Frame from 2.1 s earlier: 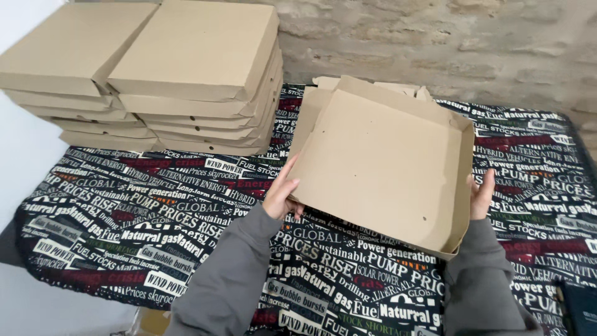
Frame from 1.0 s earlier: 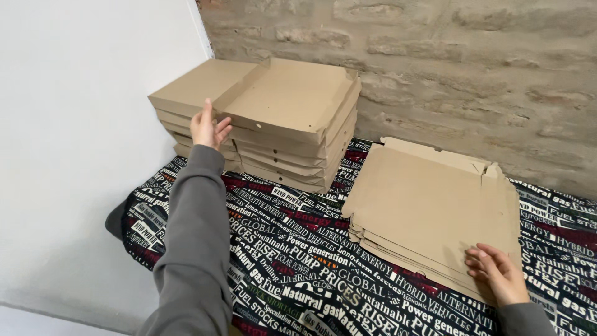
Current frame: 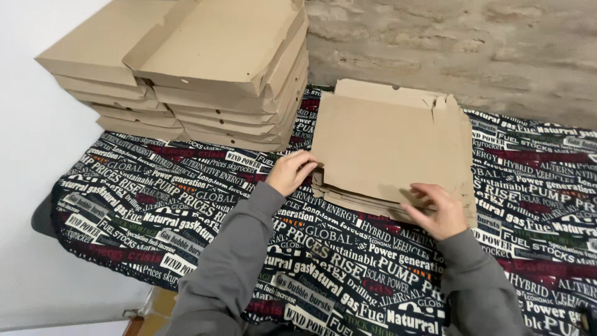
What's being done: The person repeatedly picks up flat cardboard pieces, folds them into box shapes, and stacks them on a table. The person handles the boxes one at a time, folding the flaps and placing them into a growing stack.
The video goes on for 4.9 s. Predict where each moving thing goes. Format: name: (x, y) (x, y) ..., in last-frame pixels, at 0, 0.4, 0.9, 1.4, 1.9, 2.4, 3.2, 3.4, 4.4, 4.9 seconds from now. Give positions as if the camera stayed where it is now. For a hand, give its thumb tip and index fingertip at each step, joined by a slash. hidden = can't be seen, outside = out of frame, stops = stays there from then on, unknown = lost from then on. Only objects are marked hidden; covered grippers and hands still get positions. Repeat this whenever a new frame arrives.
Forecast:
cardboard pizza box base: (394, 145) (392, 145) (397, 147) (403, 147) (401, 148) (386, 189) (380, 223) stops
left hand: (315, 163)/(318, 163) (325, 187)/(329, 188) (342, 199)/(343, 191) (338, 198)/(338, 191) (342, 201)/(337, 189) (310, 167)/(306, 156) (306, 184)/(312, 163) (309, 184)/(314, 162) (315, 186)/(319, 162) (314, 183)/(318, 161)
right hand: (404, 207)/(411, 186) (401, 199)/(400, 195) (389, 205)/(387, 201) (391, 209)/(384, 199) (395, 211)/(388, 206) (369, 266)/(362, 261) (458, 186)/(460, 183) (465, 182)/(462, 182) (456, 169)/(457, 172) (474, 173)/(456, 172)

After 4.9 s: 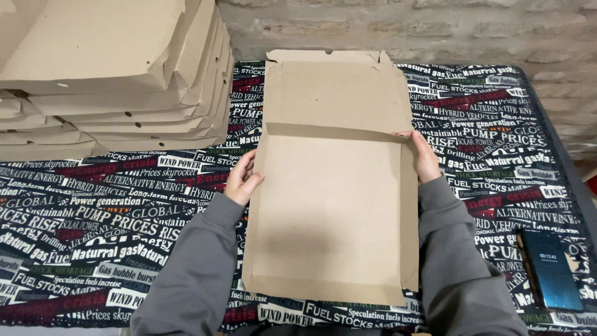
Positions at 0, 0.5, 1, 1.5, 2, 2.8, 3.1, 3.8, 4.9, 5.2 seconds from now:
cardboard pizza box lid: (84, 39) (84, 39) (84, 39) (84, 39) (84, 39) (84, 39) (88, 31) (183, 70) (445, 106) (432, 113)
cardboard pizza box base: (331, 210) (326, 211) (325, 212) (324, 208) (332, 180) (333, 162) (331, 162) (340, 180) (294, 174) (296, 170)
left hand: (261, 173)/(260, 149) (262, 170)/(261, 149) (267, 170)/(265, 149) (258, 162)/(257, 147) (236, 152)/(253, 155) (237, 132)/(234, 114) (167, 74)/(163, 46) (156, 214)/(47, 153) (268, 226)/(272, 219) (279, 227)/(281, 216)
right hand: (411, 130)/(396, 132) (402, 134)/(390, 132) (403, 133)/(383, 131) (415, 128)/(390, 130) (398, 148)/(398, 134) (399, 148)/(402, 139) (409, 144)/(408, 140) (462, 146)/(461, 116) (488, 207)/(486, 173) (475, 193)/(466, 173)

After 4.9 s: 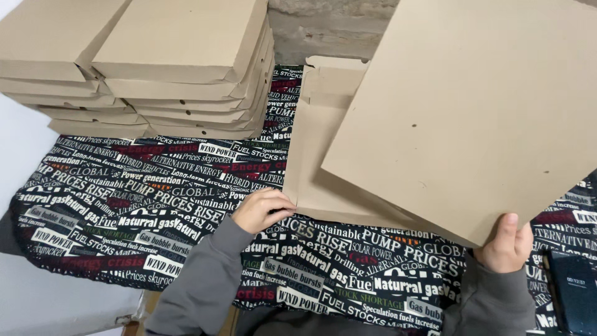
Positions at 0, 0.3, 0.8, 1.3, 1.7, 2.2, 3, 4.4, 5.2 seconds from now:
cardboard pizza box lid: (476, 112) (463, 120) (444, 131) (428, 141) (425, 147) (428, 149) (421, 156) (375, 168) (368, 165)
left hand: (292, 215)/(296, 209) (302, 218)/(304, 208) (308, 220)/(311, 200) (316, 214)/(316, 213) (313, 217)/(319, 215) (313, 217)/(314, 219) (306, 214)/(303, 211) (299, 201)/(292, 185) (292, 199)/(288, 184)
right hand: (513, 216)/(514, 184) (501, 203)/(494, 184) (480, 200)/(473, 192) (471, 198)/(463, 188) (471, 199)/(464, 190) (476, 201)/(467, 194) (481, 205)/(475, 192) (428, 210)/(428, 204) (428, 211)/(433, 192)

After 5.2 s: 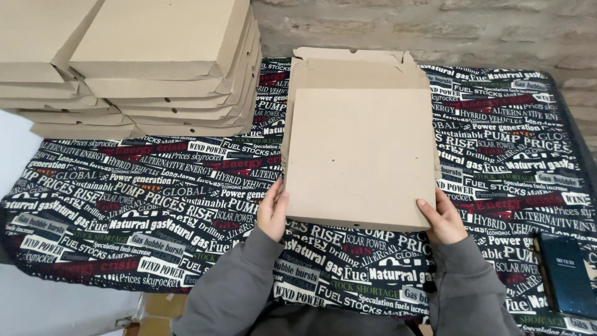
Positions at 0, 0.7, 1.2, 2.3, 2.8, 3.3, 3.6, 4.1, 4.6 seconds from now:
cardboard pizza box lid: (360, 157) (333, 204) (330, 209) (320, 204) (323, 204) (324, 204) (332, 188) (356, 170) (363, 158)
left hand: (285, 194)/(281, 179) (255, 149)/(252, 139) (260, 154)/(260, 143) (247, 146)/(246, 142) (229, 147)/(238, 143) (242, 150)/(246, 151) (250, 149)/(255, 144) (279, 164)/(289, 169) (297, 184)/(291, 155)
right hand: (421, 200)/(426, 181) (410, 246)/(411, 213) (408, 192)/(407, 186) (386, 181)/(384, 182) (389, 182)/(385, 174) (387, 182)/(386, 173) (397, 178)/(396, 172) (431, 169)/(431, 163) (440, 168)/(440, 165)

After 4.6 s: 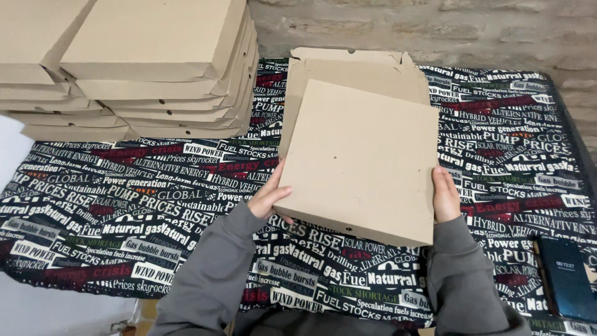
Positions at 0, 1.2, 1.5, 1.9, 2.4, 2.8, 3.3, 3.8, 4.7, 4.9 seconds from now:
cardboard pizza box lid: (360, 161) (341, 143) (338, 140) (335, 128) (340, 129) (340, 116) (342, 117) (351, 169) (346, 173) (356, 174)
left hand: (293, 188)/(287, 157) (249, 154)/(258, 143) (286, 178)/(259, 141) (285, 174)/(257, 141) (280, 165)/(261, 143) (275, 165)/(254, 135) (261, 165)/(246, 136) (260, 173)/(262, 143) (253, 162)/(255, 145) (275, 166)/(258, 149)
right hand: (437, 170)/(437, 167) (394, 221)/(413, 156) (388, 209)/(410, 159) (388, 193)/(399, 167) (395, 185)/(403, 170) (397, 191)/(399, 168) (406, 200)/(387, 174) (450, 163)/(446, 154) (449, 161)/(445, 158) (460, 165)/(448, 167)

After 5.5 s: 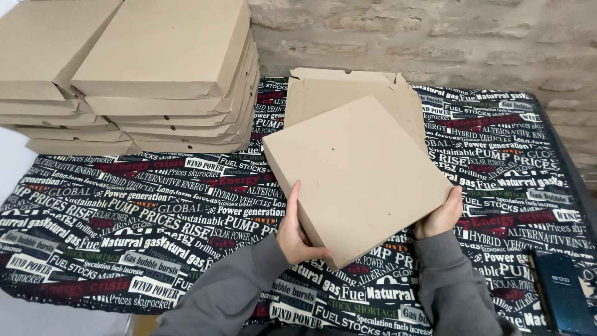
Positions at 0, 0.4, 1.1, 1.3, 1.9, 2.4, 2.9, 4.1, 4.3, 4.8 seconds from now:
cardboard pizza box lid: (356, 179) (350, 176) (61, 45) (4, 52) outside (4, 33) (6, 31) (8, 44) stops
flat cardboard box blank: (359, 89) (359, 89) (359, 89) (359, 89) (359, 89) (359, 89) (359, 89) (349, 138) (351, 136) (356, 147)
left hand: (332, 261)/(295, 180) (305, 218)/(297, 206) (45, 110)/(19, 97) (1, 86)/outside (60, 76)/(43, 67) (63, 67)/(36, 47) (67, 67)/(60, 53) (288, 170)/(289, 170) (292, 166)/(294, 167) (308, 207)/(305, 201)
right hand: (461, 181)/(443, 184) (464, 190)/(434, 166) (406, 189)/(403, 185) (394, 195)/(390, 188) (386, 201)/(381, 197) (381, 207)/(374, 202) (379, 211)/(372, 204) (376, 209)/(375, 200) (379, 204)/(383, 190) (377, 194)/(379, 190)

